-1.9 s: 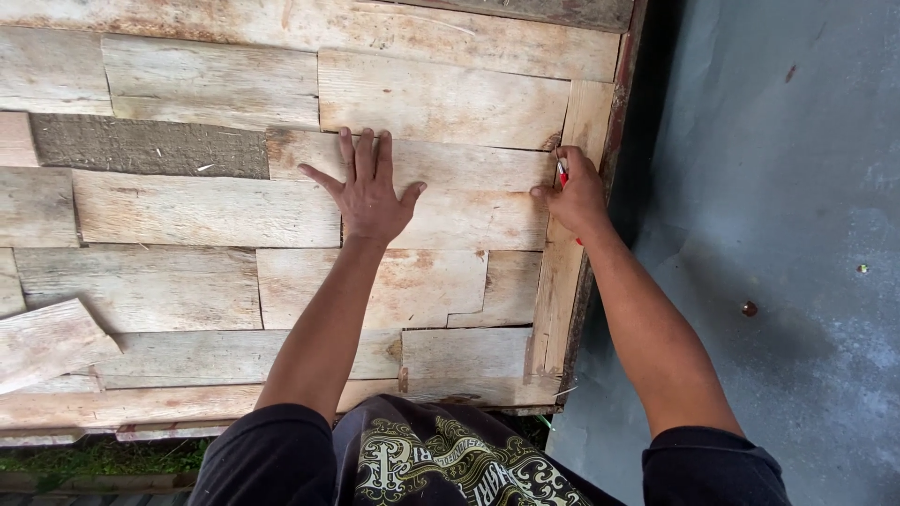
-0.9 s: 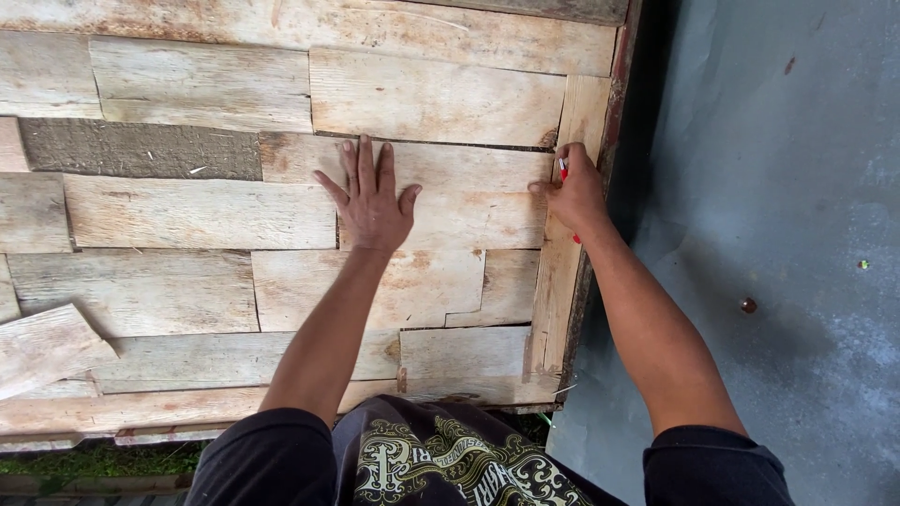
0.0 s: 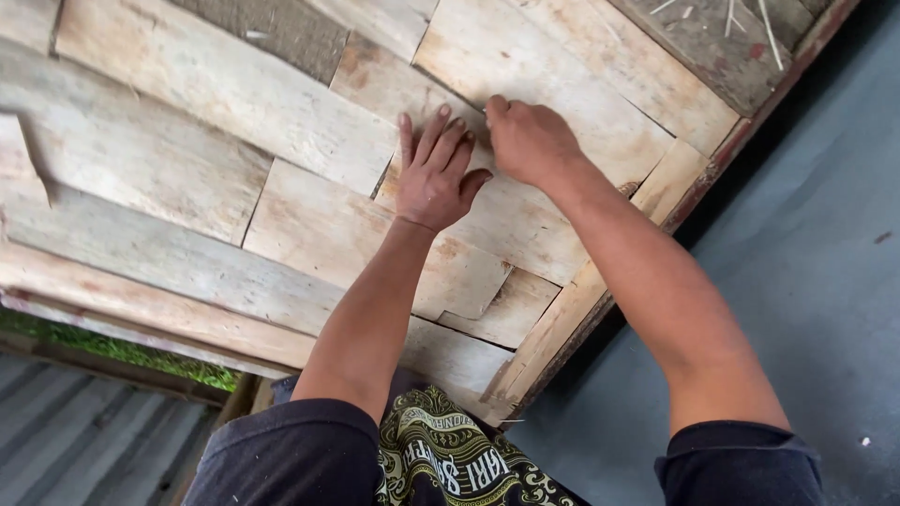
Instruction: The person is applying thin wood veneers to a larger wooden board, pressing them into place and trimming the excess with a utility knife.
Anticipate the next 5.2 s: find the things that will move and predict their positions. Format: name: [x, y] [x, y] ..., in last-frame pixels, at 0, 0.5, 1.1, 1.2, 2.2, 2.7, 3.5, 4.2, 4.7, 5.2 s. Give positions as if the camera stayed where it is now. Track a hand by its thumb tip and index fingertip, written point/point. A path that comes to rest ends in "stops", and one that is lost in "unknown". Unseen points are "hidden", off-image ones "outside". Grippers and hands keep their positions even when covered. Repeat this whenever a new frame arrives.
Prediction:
right hand: [498, 131]/[503, 125] [519, 135]/[525, 138] [533, 142]/[538, 147] [539, 144]/[544, 150] [562, 168]/[575, 166] [538, 151]/[545, 155] [557, 163]/[565, 165] [575, 174]/[586, 173] [614, 189]/[614, 194] [640, 211]/[658, 211]

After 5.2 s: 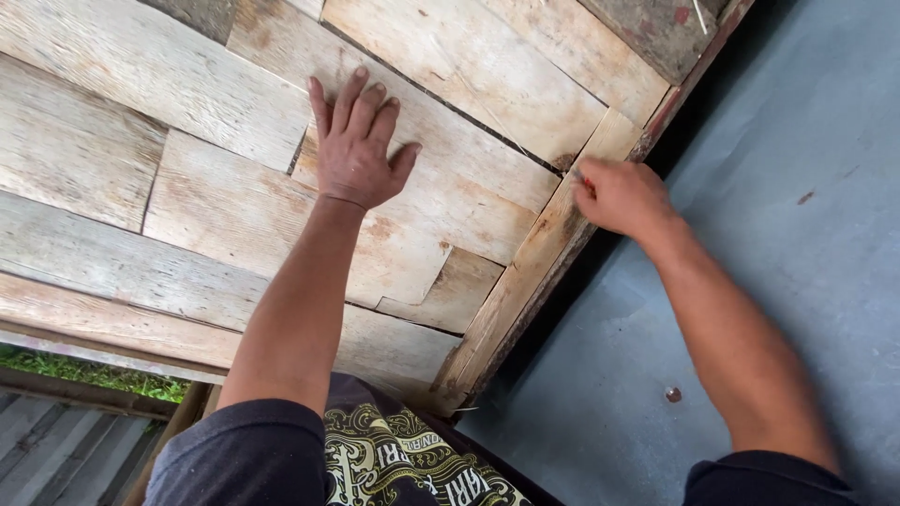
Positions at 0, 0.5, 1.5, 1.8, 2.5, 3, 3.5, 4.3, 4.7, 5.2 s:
red utility knife: [586, 184] [495, 112] [561, 211] [561, 209] [541, 208] [525, 208] hidden hidden hidden hidden
long narrow veneer strip with a brown-stained end: [398, 112] [398, 112] [412, 121] [415, 123] [406, 110] stops
left hand: [421, 141]/[396, 104] [418, 141]/[396, 100] [414, 140]/[404, 80] [414, 144]/[402, 78] [393, 125]/[403, 79] [410, 127]/[410, 80] stops
right hand: [579, 184]/[597, 183] [491, 122]/[503, 117] [524, 202]/[556, 206] [523, 203]/[557, 206] [470, 192]/[478, 187] [458, 178]/[448, 167] [485, 185]/[471, 170] [446, 168]/[456, 165] [450, 168]/[457, 168] [465, 176]/[470, 173]

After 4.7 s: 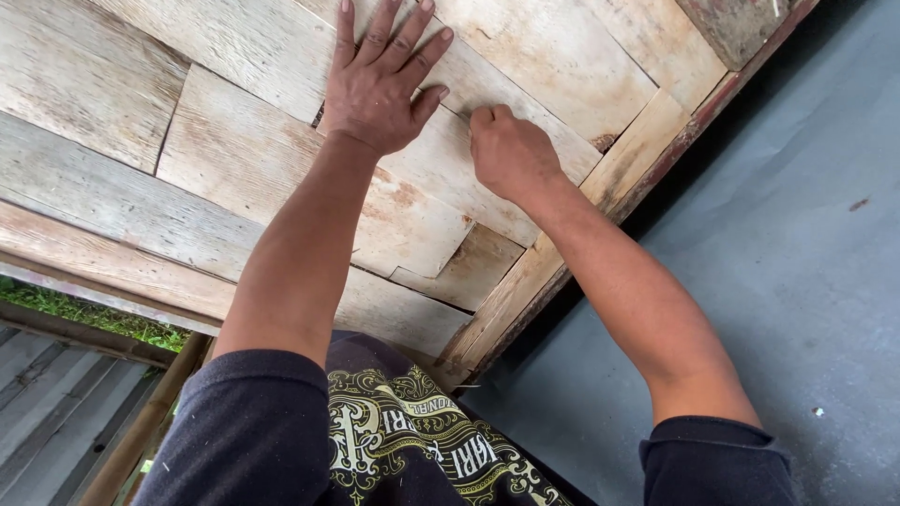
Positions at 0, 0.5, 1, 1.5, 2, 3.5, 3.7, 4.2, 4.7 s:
right hand: [480, 134]/[488, 136] [494, 145]/[500, 142] [512, 157]/[515, 151] [554, 180]/[553, 178] [543, 175]/[553, 170] [549, 178]/[532, 161] [549, 178]/[537, 168] [573, 196]/[569, 189] [594, 214]/[593, 209]

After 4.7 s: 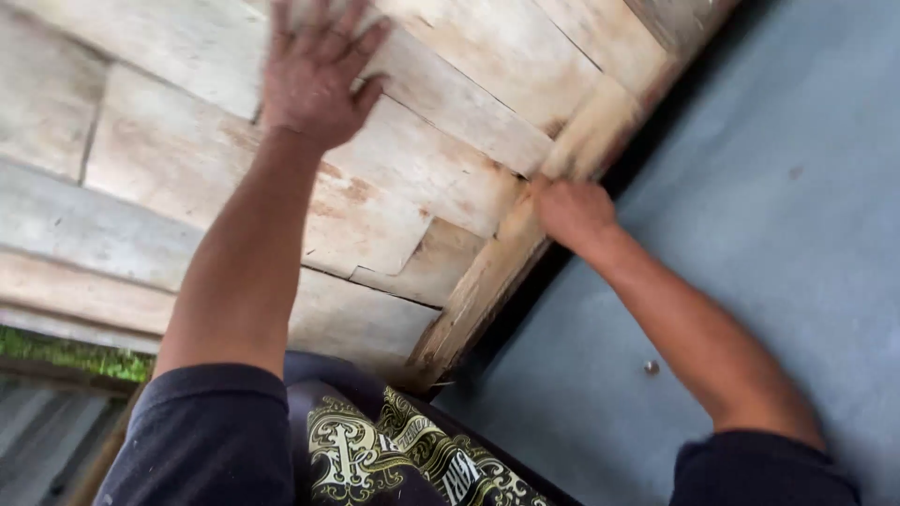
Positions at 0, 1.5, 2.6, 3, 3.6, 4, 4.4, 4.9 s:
red utility knife: hidden [497, 184] [487, 154] [465, 147] [474, 131] [517, 146] [602, 122] [489, 236]
thin veneer sliver: hidden hidden hidden hidden [452, 117] [487, 130] [627, 52] [563, 57]
left hand: [391, 74]/[389, 18] [362, 137]/[346, 78] [366, 151]/[356, 105] [363, 150]/[355, 104] [368, 133]/[362, 87] [366, 130]/[363, 83] [370, 138]/[362, 89] [323, 179]/[350, 101]
right hand: [551, 198]/[550, 194] [458, 184]/[494, 165] [462, 177]/[471, 173] [439, 176]/[447, 157] [449, 135]/[462, 127] [526, 97]/[524, 106] [665, 55]/[659, 67] [462, 230]/[501, 200]

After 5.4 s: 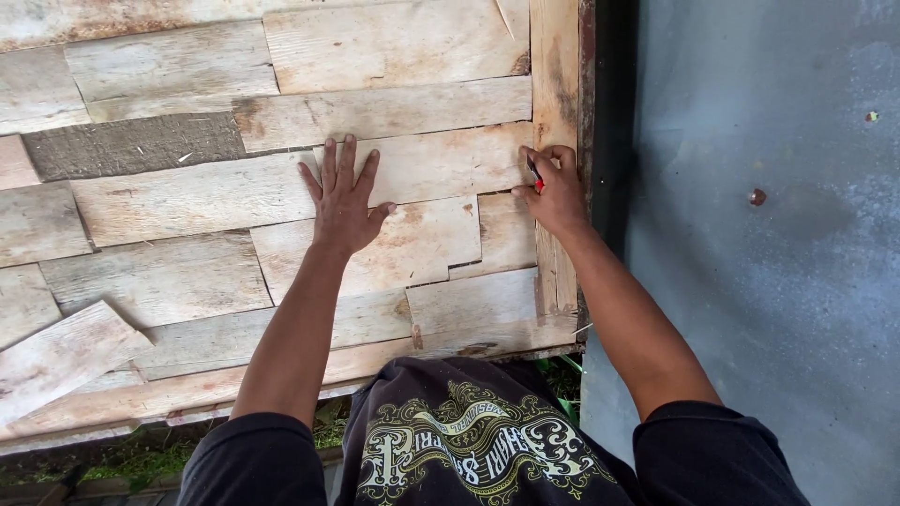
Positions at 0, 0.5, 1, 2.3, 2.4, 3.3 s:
red utility knife: [539, 181] [541, 181] [544, 177] [543, 178] [549, 176] [546, 121]
left hand: [394, 205]/[378, 151] [397, 204]/[377, 147] [398, 204]/[377, 148] [352, 179]/[323, 131] [349, 172]/[316, 129] [284, 147]/[247, 118]
right hand: [512, 189]/[524, 146] [512, 188]/[524, 145] [515, 188]/[524, 145] [514, 188]/[526, 145] [514, 185]/[528, 141] [524, 116]/[535, 82]

